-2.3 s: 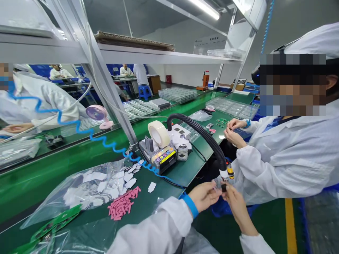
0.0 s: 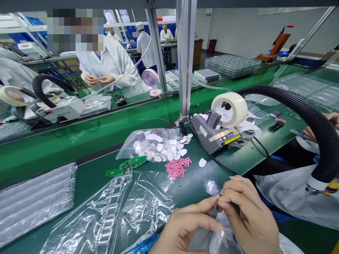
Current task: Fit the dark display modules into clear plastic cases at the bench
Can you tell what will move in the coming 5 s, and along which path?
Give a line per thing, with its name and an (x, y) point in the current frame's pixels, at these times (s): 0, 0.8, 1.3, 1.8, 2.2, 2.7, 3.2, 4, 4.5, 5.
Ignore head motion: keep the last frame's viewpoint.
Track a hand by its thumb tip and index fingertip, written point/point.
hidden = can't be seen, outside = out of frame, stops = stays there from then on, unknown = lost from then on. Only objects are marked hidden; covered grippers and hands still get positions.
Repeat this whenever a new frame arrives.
dark display module: (218, 202) (200, 190) (204, 199) (212, 215) (210, 224) (215, 222) (216, 223) (215, 215) stops
clear plastic case: (218, 242) (192, 208) (205, 221) (193, 239) outside hidden hidden outside outside outside
left hand: outside/(223, 230) (184, 202)/(196, 194) (207, 232)/(209, 210) (185, 248)/(207, 229) outside/(212, 252) outside outside outside/(234, 247) outside/(231, 250) outside/(234, 247)
right hand: (225, 196)/(223, 210) (225, 198)/(226, 211) (209, 204)/(201, 190) (228, 240)/(215, 203) (229, 251)/(217, 212) (219, 211)/(224, 221) (221, 209)/(226, 222) (221, 206)/(220, 216) (223, 203)/(220, 213) (220, 204)/(222, 215)

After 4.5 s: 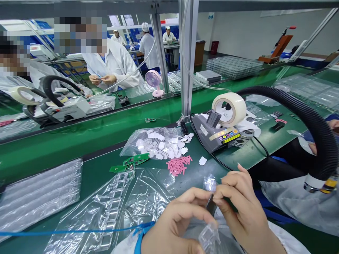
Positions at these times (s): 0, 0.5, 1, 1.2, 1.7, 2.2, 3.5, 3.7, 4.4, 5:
dark display module: (211, 205) (213, 205) (211, 204) (210, 202) (209, 203) (197, 196) (202, 198) (184, 185) (197, 202) (186, 205)
clear plastic case: (209, 238) (217, 241) (215, 240) (213, 239) (214, 238) (186, 219) (208, 228) (175, 206) (179, 215) (178, 203)
left hand: outside/(225, 231) outside/(227, 231) outside/(228, 231) outside/(226, 227) outside/(223, 224) (184, 233)/(201, 214) (211, 244)/(217, 217) (169, 205)/(185, 195) (170, 214)/(191, 209) (185, 209)/(178, 196)
right hand: (220, 195)/(216, 202) (217, 195)/(219, 204) (216, 194)/(217, 203) (215, 193)/(215, 201) (216, 193)/(214, 202) (218, 199)/(217, 210) (213, 200)/(216, 212) (213, 186)/(215, 199) (202, 218)/(193, 192) (188, 218)/(193, 201)

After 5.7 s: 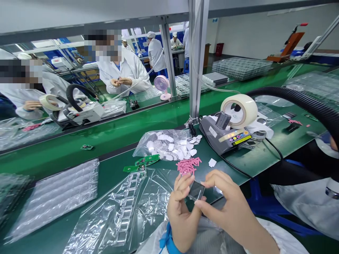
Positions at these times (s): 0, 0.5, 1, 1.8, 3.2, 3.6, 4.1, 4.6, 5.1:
dark display module: (195, 191) (176, 182) (183, 209) (196, 200) (199, 193) (201, 202) (207, 205) (194, 191) (211, 209)
clear plastic case: (195, 192) (176, 182) (183, 210) (196, 201) (199, 194) (201, 203) (208, 206) (194, 192) (211, 210)
white backing sheet: (212, 163) (212, 163) (212, 163) (212, 163) (202, 181) (208, 195) (206, 188) (204, 181) (222, 192)
pink connector strip: hidden hidden (198, 160) hidden (194, 185) (196, 193) (202, 196) (190, 183) (207, 198)
left hand: (198, 198)/(191, 195) (172, 179)/(178, 175) (175, 203)/(194, 195) (195, 194)/(207, 192) (192, 192)/(199, 185) (194, 203)/(206, 193) (203, 205)/(212, 194) (187, 188)/(197, 181) (204, 205)/(217, 200)
right hand: (199, 197)/(205, 192) (205, 171)/(204, 169) (198, 159)/(200, 161) (205, 187)/(200, 196) (210, 193)/(204, 190) (209, 190)/(200, 184) (212, 192)/(204, 184) (222, 185)/(224, 190) (225, 188)/(216, 193)

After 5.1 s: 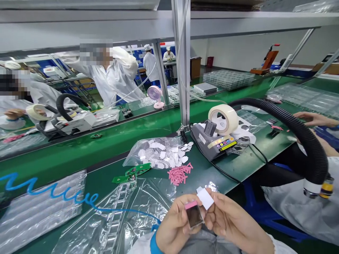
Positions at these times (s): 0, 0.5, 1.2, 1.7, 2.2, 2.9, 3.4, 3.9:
white backing sheet: (206, 198) (217, 216) (205, 228) (207, 209) (199, 231) (213, 208) (204, 224) (206, 208)
pink connector strip: (191, 205) (192, 202) (193, 204) (198, 206) (196, 205) (194, 203) stops
left hand: (187, 213)/(201, 206) (189, 205)/(200, 202) (191, 211)/(202, 204) (189, 203)/(206, 219) (192, 213)/(204, 223) (188, 204)/(204, 208) (191, 208)/(202, 205) (191, 206)/(206, 204)
right hand: (210, 194)/(202, 200) (216, 222)/(211, 207) (207, 228)/(202, 217) (213, 208)/(205, 205) (204, 228)/(199, 234) (216, 220)/(210, 204) (209, 241)/(203, 214) (210, 221)/(204, 198)

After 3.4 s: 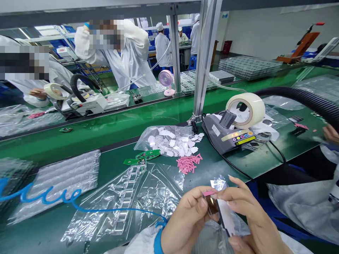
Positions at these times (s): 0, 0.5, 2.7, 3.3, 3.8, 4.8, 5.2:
dark display module: (211, 205) (214, 202) (231, 184) (219, 189) (214, 189) hidden hidden
clear plastic case: (211, 206) (214, 203) (230, 184) (219, 189) (214, 189) (119, 206) (158, 209)
white backing sheet: (226, 217) (225, 200) (231, 183) (219, 188) (215, 188) hidden hidden
pink connector strip: (209, 193) (208, 191) (230, 176) (219, 179) (210, 184) (121, 201) hidden
small piece of tape: hidden hidden (246, 145) (227, 181) hidden hidden hidden
green circuit board: hidden hidden hidden hidden hidden (146, 159) (155, 199)
left hand: (210, 198)/(219, 196) (209, 195)/(222, 195) (228, 179)/(223, 188) (215, 183)/(215, 192) (209, 188)/(204, 198) (116, 205)/(122, 204) (159, 209)/(151, 179)
right hand: (231, 234)/(225, 206) (229, 213)/(224, 190) (248, 141)/(241, 145) (229, 183)/(231, 196) (211, 196)/(210, 184) (146, 157)/(149, 154) (165, 190)/(159, 195)

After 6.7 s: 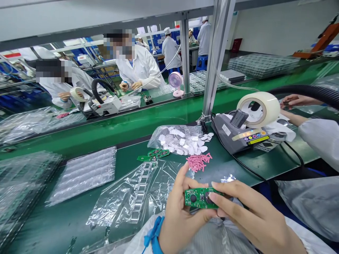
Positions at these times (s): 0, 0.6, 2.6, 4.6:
green circuit board: (202, 198) (201, 208) (125, 127) (125, 127)
clear plastic case: hidden hidden (138, 183) (179, 185)
left hand: (213, 211)/(187, 164) (223, 228)/(193, 173) (140, 180)/(141, 178) (177, 190)/(176, 176)
right hand: (227, 212)/(211, 198) (227, 219)/(211, 209) (185, 211)/(175, 208) (208, 152)/(211, 153)

